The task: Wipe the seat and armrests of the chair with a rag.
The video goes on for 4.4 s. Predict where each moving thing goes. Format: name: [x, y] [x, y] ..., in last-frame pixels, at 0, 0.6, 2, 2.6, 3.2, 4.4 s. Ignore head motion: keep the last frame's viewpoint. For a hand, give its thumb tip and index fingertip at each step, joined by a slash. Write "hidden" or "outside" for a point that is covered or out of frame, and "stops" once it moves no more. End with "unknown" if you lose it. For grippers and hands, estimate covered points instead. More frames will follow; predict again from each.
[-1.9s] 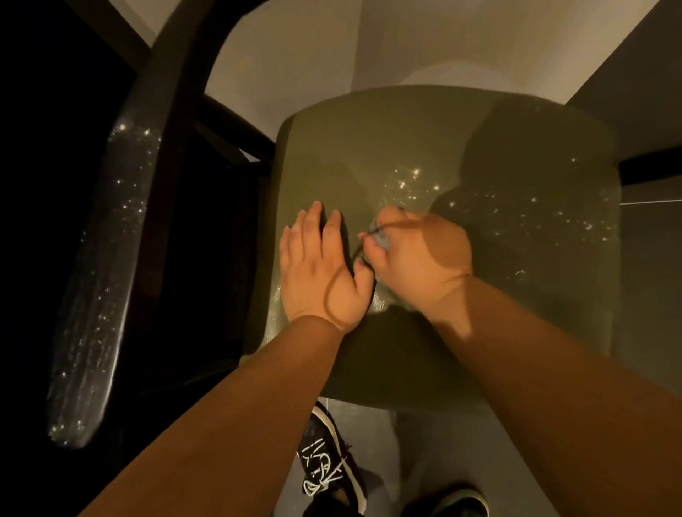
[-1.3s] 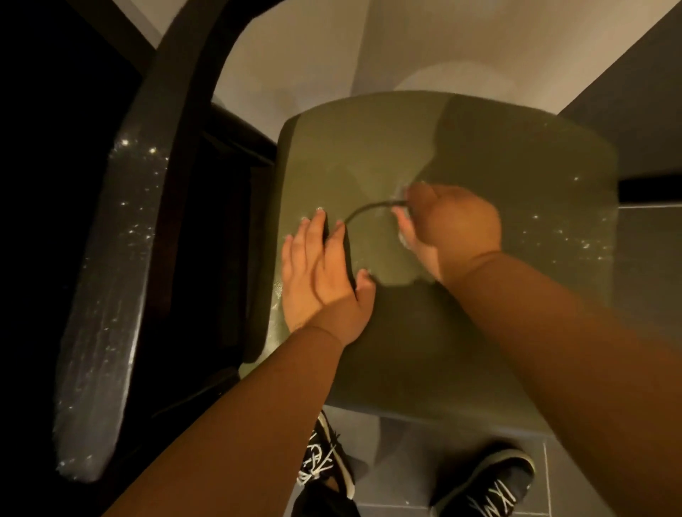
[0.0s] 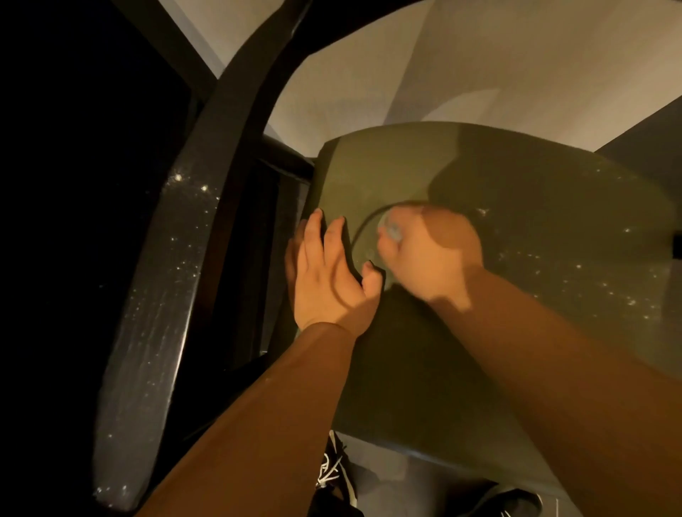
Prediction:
grey cleaning rag: [390, 227] [393, 216] [338, 201] [328, 180] [424, 118] [394, 148]
left hand: [365, 263]/[334, 219] [365, 261]/[335, 217] [364, 262]/[317, 211] stops
right hand: [388, 224]/[394, 226] [394, 223]/[406, 210] [333, 198]/[350, 194] [324, 181]/[332, 172] [418, 116]/[435, 110] [398, 154]/[395, 143]

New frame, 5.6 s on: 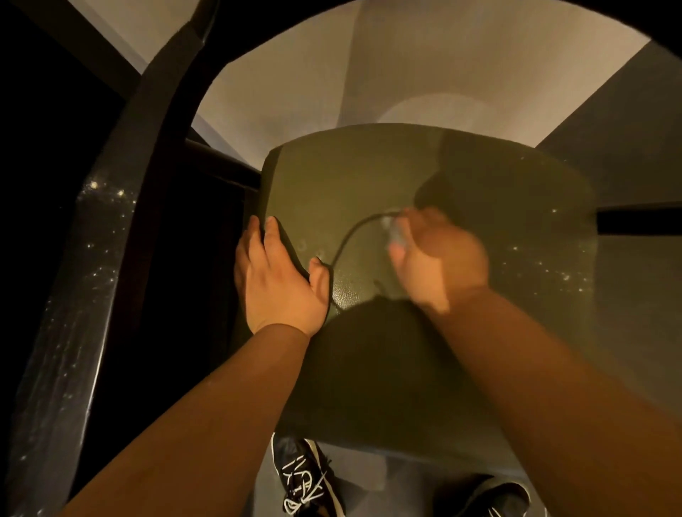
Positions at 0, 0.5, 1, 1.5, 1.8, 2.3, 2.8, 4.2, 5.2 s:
grey cleaning rag: [393, 229] [406, 241] [426, 287] [498, 287] [474, 280] [467, 268] [476, 244] [503, 175] [428, 132]
left hand: [311, 259]/[264, 221] [312, 260]/[272, 222] [394, 299]/[382, 251] [395, 291]/[387, 244] [395, 292]/[388, 245] [415, 244]/[397, 198] [415, 224]/[405, 173] [402, 212]/[378, 158] [402, 212]/[375, 161]
right hand: [399, 240]/[404, 230] [413, 257]/[419, 247] [430, 301]/[427, 281] [498, 291]/[502, 283] [465, 301]/[476, 293] [460, 290]/[466, 280] [463, 266]/[472, 255] [503, 180]/[503, 183] [437, 135]/[433, 136]

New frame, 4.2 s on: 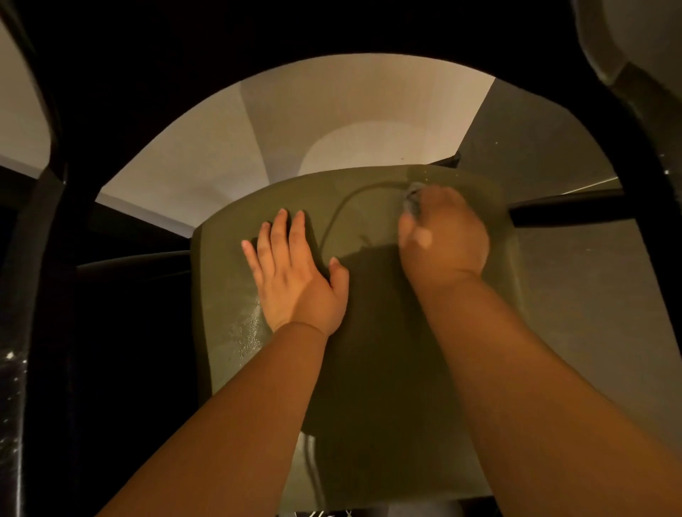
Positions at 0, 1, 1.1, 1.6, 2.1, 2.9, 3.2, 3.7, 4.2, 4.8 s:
grey cleaning rag: [413, 200] [334, 177] [355, 170] [349, 175] [387, 193] [337, 269] [335, 249] [297, 412] outside outside
left hand: [330, 259]/[294, 214] [331, 258]/[293, 217] [330, 258]/[293, 216] [331, 258]/[293, 217] [329, 259]/[292, 217] [305, 317]/[282, 268] [278, 421]/[248, 371] [269, 458]/[247, 410] outside outside
right hand: [414, 206]/[417, 206] [342, 179]/[341, 178] [358, 173]/[360, 172] [358, 178]/[357, 178] [396, 200]/[399, 195] [337, 279]/[339, 273] [330, 258]/[340, 253] [295, 445]/[290, 394] outside outside

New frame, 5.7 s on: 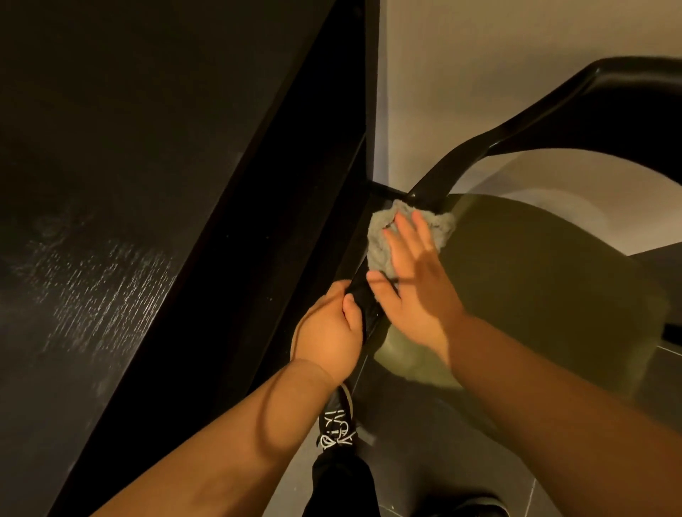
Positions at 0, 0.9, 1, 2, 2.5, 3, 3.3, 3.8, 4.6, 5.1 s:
grey cleaning rag: [401, 238] [418, 210] [414, 220] [428, 195] [445, 173] [443, 171] [457, 153] [461, 149] [580, 113] [615, 106]
left hand: [347, 293]/[352, 282] [374, 248]/[369, 249] [374, 248]/[371, 251] [408, 222]/[395, 213] [430, 201]/[416, 195] [425, 201]/[414, 194] [417, 215]/[412, 193] [425, 190]/[418, 186] [428, 194]/[420, 187] [424, 195]/[413, 190]
right hand: [372, 265]/[386, 228] [400, 232]/[411, 201] [395, 248]/[403, 220] [416, 212]/[449, 177] [431, 184]/[455, 160] [433, 174]/[454, 162] [445, 157]/[462, 161] [458, 145]/[471, 163] [573, 75]/[609, 117] [668, 55]/[660, 136]

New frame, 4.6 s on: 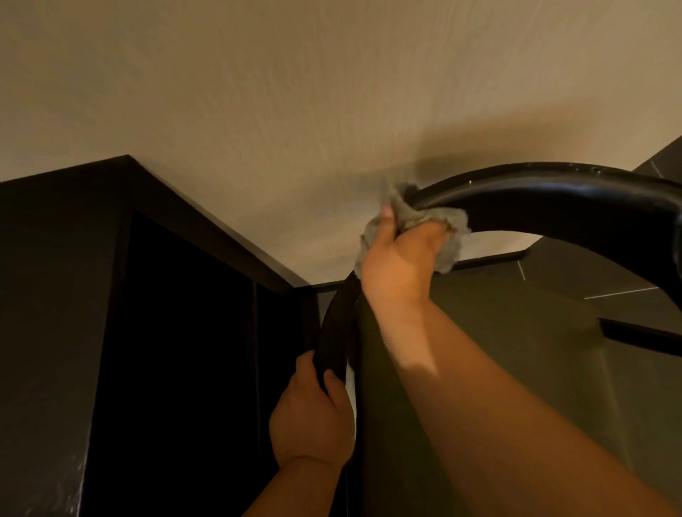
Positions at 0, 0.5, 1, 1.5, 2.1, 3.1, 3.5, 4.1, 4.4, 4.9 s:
grey cleaning rag: [413, 229] [437, 207] [414, 227] [394, 240] [450, 212] [524, 198] [556, 204] [552, 198] [585, 213] [659, 219]
left hand: [328, 369]/[320, 354] [326, 370]/[316, 358] [324, 371]/[315, 360] [323, 371]/[315, 355] [325, 371]/[316, 354] [480, 162]/[450, 189] [475, 163]/[440, 211] [473, 166]/[432, 213] [470, 167]/[427, 211] [472, 164]/[432, 207]
right hand: [387, 210]/[439, 217] [447, 168]/[487, 208] [436, 177]/[459, 226] [385, 204]/[386, 247] [473, 161]/[501, 219] [563, 147]/[538, 220] [619, 160]/[561, 216] [575, 160]/[541, 209] [637, 173]/[599, 235] [653, 198]/outside

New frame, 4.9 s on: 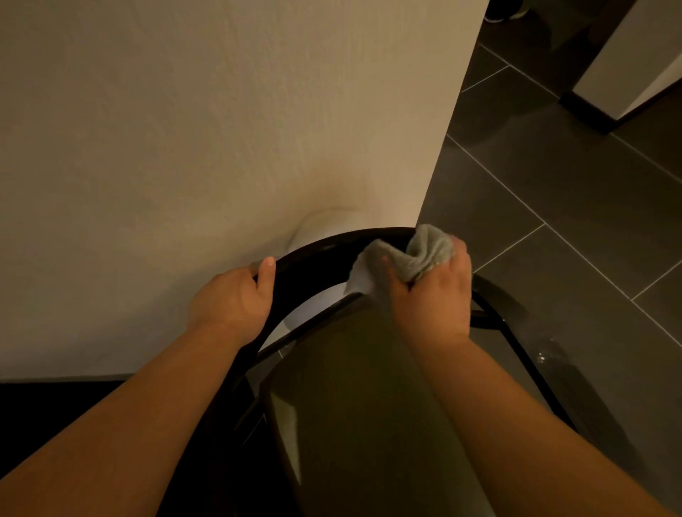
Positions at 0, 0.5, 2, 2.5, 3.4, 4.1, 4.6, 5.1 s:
grey cleaning rag: [403, 261] [397, 251] [428, 252] [440, 264] [436, 279] [465, 284] [476, 290] [509, 323]
left hand: [269, 258]/[260, 297] [269, 257]/[262, 287] [314, 227]/[304, 262] [315, 225]/[300, 252] [434, 213]/[401, 240] [426, 215]/[401, 240] [436, 226]/[404, 238] [438, 230]/[404, 232]
right hand: [385, 253]/[421, 238] [382, 239]/[414, 247] [399, 242]/[423, 240] [406, 268]/[440, 250] [429, 281]/[453, 263] [464, 291]/[482, 281] [475, 293]/[488, 289] [497, 328]/[527, 319]

